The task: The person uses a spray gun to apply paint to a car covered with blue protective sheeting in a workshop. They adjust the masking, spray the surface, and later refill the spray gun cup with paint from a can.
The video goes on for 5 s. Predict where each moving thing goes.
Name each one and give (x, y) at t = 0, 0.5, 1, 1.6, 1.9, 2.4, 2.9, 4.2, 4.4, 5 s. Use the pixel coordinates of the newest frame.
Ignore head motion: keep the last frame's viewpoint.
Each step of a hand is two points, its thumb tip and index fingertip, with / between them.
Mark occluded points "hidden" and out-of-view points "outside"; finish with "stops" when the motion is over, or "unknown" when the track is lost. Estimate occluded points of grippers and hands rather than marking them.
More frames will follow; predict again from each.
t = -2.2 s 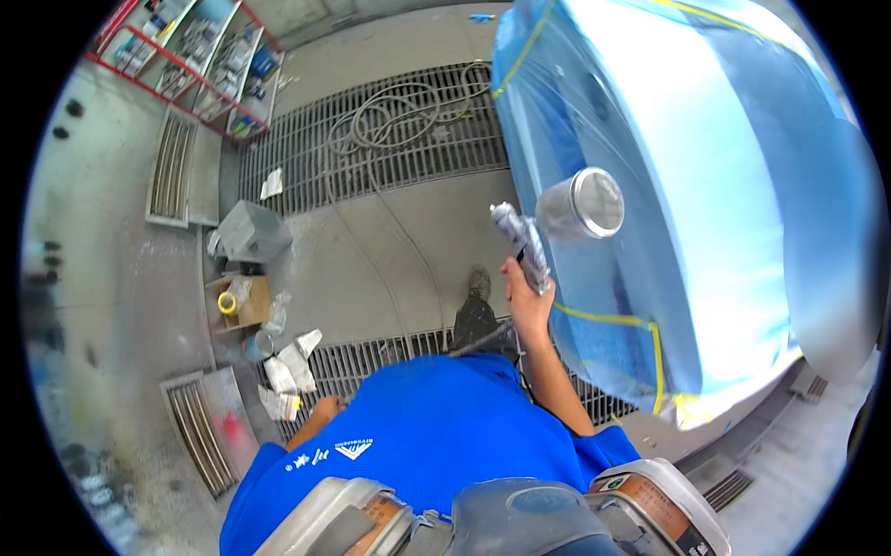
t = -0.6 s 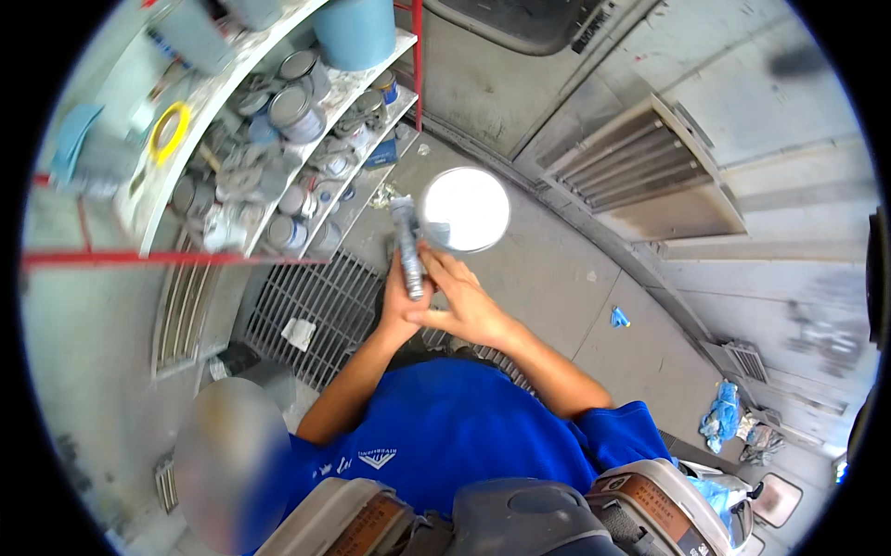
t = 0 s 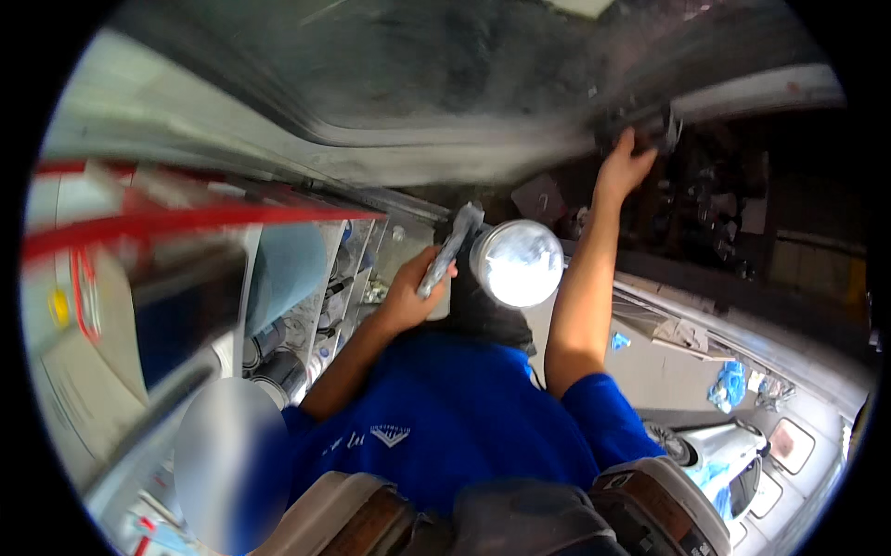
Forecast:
spray gun with metal cup: (466, 247) (494, 120) (537, 93) (718, 77) (687, 114) (673, 138) (677, 134) (561, 107) (549, 111) (548, 105)
round metal cup lid: (522, 263) (510, 230) (522, 118) (648, 127) (686, 135) (666, 162) (681, 155) hidden hidden hidden
air hose: (536, 418) (562, 306) (575, 207) (676, 92) (673, 102) (668, 120) (663, 139) (568, 125) (556, 135) (556, 144)
white booth door with window: (418, 97) (364, 51) (437, 70) stops
left hand: (439, 292)/(444, 272) (468, 128)/(479, 110) (533, 98)/(540, 93) (712, 80)/(710, 82) (678, 113)/(682, 111) (665, 137)/(667, 131) (672, 138)/(672, 133) (566, 122)/(558, 118) (556, 122)/(545, 121) (553, 116)/(539, 109)
right hand: (629, 130)/(638, 126) outside (590, 166)/(595, 164) (688, 141)/(694, 143) (713, 123)/(722, 122) (699, 145)/(703, 133) (715, 147)/(718, 136) (626, 196)/(626, 192) (622, 205)/(621, 203) (622, 199)/(620, 198)

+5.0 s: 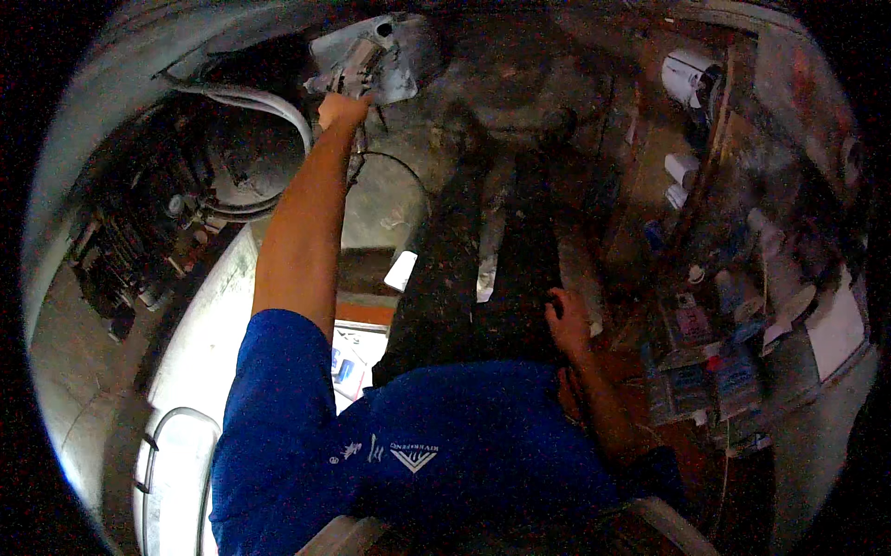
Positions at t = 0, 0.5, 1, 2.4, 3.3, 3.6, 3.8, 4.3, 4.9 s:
spray gun with metal cup: (352, 78) (344, 65) (333, 68) (270, 154) (250, 174) (275, 169) (246, 213) (291, 222) (287, 223)
air hose: (404, 167) (407, 159) (409, 158) (381, 192) (433, 170) (483, 163) (447, 183) (476, 190) (466, 195)
wooden stirring stick: hidden hidden (778, 257) (778, 257) (778, 257) (844, 226) (857, 225) (866, 216) (853, 189)
left hand: (371, 101)/(340, 103) (356, 93)/(328, 94) (351, 97)/(324, 104) (300, 188)/(293, 183) (291, 205)/(294, 201) (345, 213)/(345, 205) (332, 232)/(330, 225) (358, 247)/(350, 238) (364, 242)/(359, 239)
right hand: (550, 306)/(554, 291) (562, 298)/(564, 284) (565, 294)/(568, 281) (549, 258)/(550, 252) (754, 204)/(748, 202) (790, 171)/(784, 164) (801, 170)/(793, 158) (811, 152)/(807, 146) (815, 144)/(814, 143)

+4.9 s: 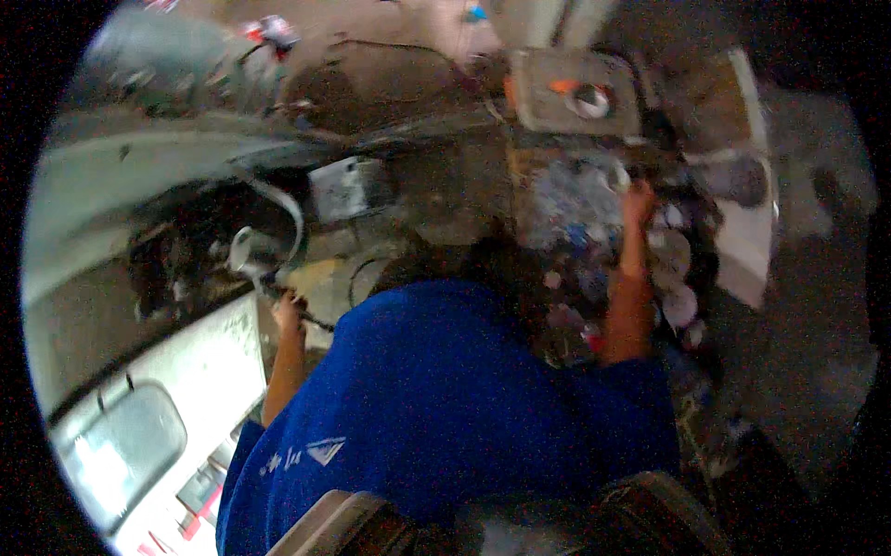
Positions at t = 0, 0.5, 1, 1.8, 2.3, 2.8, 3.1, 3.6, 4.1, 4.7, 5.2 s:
spray gun with metal cup: (259, 268) (200, 304) (109, 370) (100, 360) (96, 358) (99, 299) (272, 137) (521, 202) (482, 242) (461, 241) (464, 230)
air hose: (354, 278) (315, 298) (244, 318) (214, 316) (223, 309) (261, 284) (270, 284) (370, 302) (423, 311) (416, 295) (418, 290)
wooden stirring stick: (625, 181) (645, 194) hidden hidden hidden (636, 199) hidden hidden hidden hidden hidden
left hand: (293, 290)/(292, 290) (228, 310)/(230, 309) (120, 369)/(127, 362) (108, 356)/(114, 350) (109, 350)/(114, 346) (114, 301)/(123, 293) (270, 176)/(270, 167) (493, 206)/(508, 194) (463, 238)/(477, 234) (451, 234)/(463, 229) (451, 221)/(465, 217)
right hand: (637, 181)/(642, 181) (650, 178)/(668, 170) (616, 139)/(635, 134) (481, 182)/(494, 181) (486, 198)/(493, 198) (504, 234)/(500, 233) (500, 251)/(500, 252) (476, 302)/(473, 301) (393, 317)/(396, 317) (425, 321)/(424, 323) (442, 324)/(446, 325)

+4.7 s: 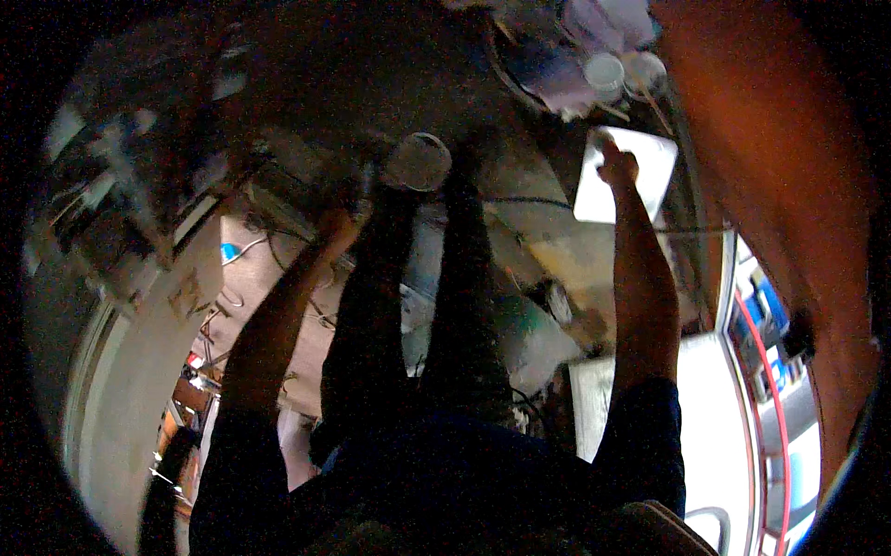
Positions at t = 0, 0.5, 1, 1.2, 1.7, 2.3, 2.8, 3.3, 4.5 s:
spray gun with metal cup: (379, 174) (359, 178) (353, 178) (342, 177) (386, 147) (408, 131) (383, 125) (398, 126) (271, 234)
air hose: (536, 202) (518, 205) (502, 213) (506, 214) (528, 212) (641, 213) (611, 196) (624, 204) (422, 250)
square metal can with handle: (625, 177) (625, 177) (625, 177) (625, 177) (635, 185) (547, 179) (501, 162) (505, 162) (641, 197)
small red can cap: (603, 142) (544, 144) outside hidden hidden hidden hidden hidden hidden
left hand: (367, 204)/(353, 186) (353, 213)/(339, 193) (346, 216)/(333, 194) (332, 212)/(322, 192) (361, 165)/(355, 141) (377, 152)/(375, 125) (369, 137)/(366, 113) (373, 142)/(370, 118) (285, 265)/(271, 246)
right hand: (596, 153)/(605, 151) (564, 144)/(562, 131) outside (499, 147)/(516, 126) (639, 178)/(636, 178) (557, 186)/(548, 182) (450, 162)/(451, 159) (501, 178)/(501, 173) (237, 204)/(239, 146)

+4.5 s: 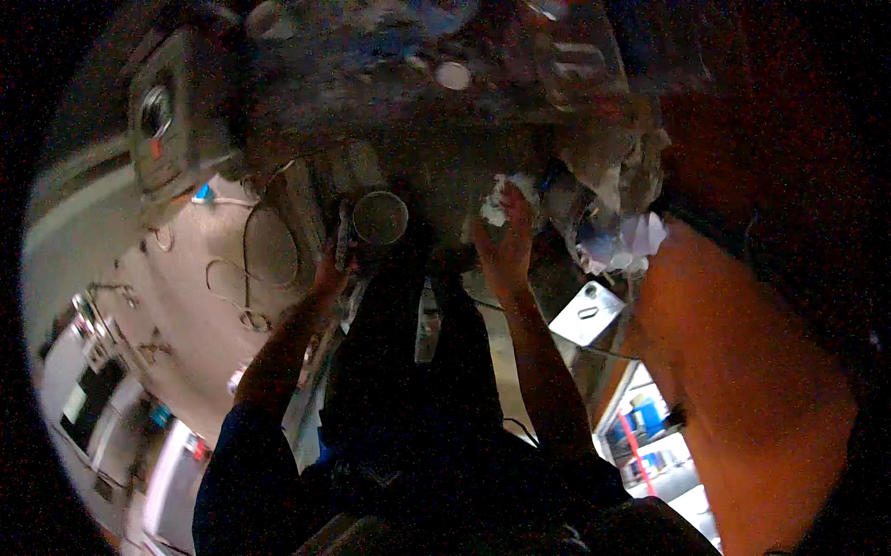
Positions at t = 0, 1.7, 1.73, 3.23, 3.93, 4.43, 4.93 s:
spray gun with metal cup: (352, 227) (269, 255) (270, 251) (370, 360) (403, 359) (391, 359) (389, 360)
round metal cup lid: (154, 108) (155, 238) (156, 244) (317, 376) (356, 380) (345, 382) (348, 380)
air hose: (487, 306) hidden hidden (468, 422) (498, 423) (441, 371) (428, 371)
left hand: (355, 261)/(340, 235) (300, 267)/(283, 273) (303, 266)/(284, 272) (388, 364)/(392, 367) (415, 358)/(421, 359) (404, 355)/(413, 354) (403, 354)/(410, 358)
right hand: (486, 225)/(512, 195) (186, 217)/(128, 223) (186, 224)/(129, 226) (343, 393)/(312, 388) (371, 391)/(352, 392) (360, 389)/(342, 397) (362, 385)/(342, 389)

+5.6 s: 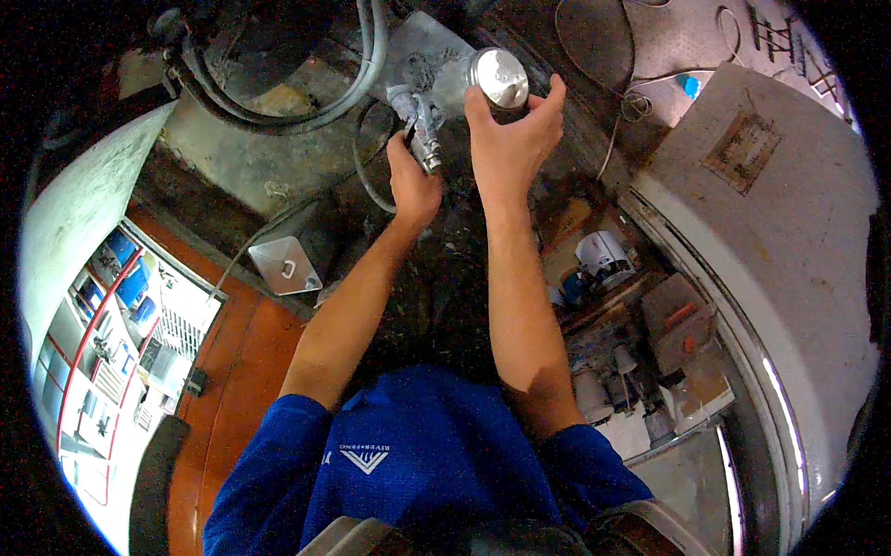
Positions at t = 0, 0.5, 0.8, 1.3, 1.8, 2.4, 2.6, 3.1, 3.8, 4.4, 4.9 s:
spray gun with metal cup: (429, 117) (422, 113) (424, 116) (431, 118) (435, 117) (449, 121) (452, 123) (440, 115) (446, 112) (434, 116) (435, 112)
round metal cup lid: (500, 76) (493, 75) (497, 82) (507, 83) (511, 83) (523, 86) (525, 89) (526, 98) (531, 95) (517, 92) (519, 90)
air hose: (358, 156) (351, 159) (347, 166) (349, 167) (348, 165) (360, 176) (361, 174) (341, 167) (346, 177) (347, 165) (349, 165)
left hand: (430, 161)/(404, 132) (425, 164)/(401, 133) (423, 165)/(402, 137) (430, 169)/(408, 136) (432, 168)/(409, 133) (445, 174)/(424, 135) (443, 168)/(426, 135) (428, 165)/(414, 130) (430, 158)/(416, 124) (425, 158)/(409, 125) (426, 158)/(408, 122)
right hand: (474, 96)/(559, 83) (470, 86)/(548, 74) (475, 89)/(541, 82) (486, 91)/(547, 88) (489, 86)/(549, 83) (500, 89)/(561, 80) (501, 91)/(562, 84) (508, 98)/(559, 90) (512, 96)/(564, 81) (509, 120)/(543, 53) (520, 120)/(557, 62)

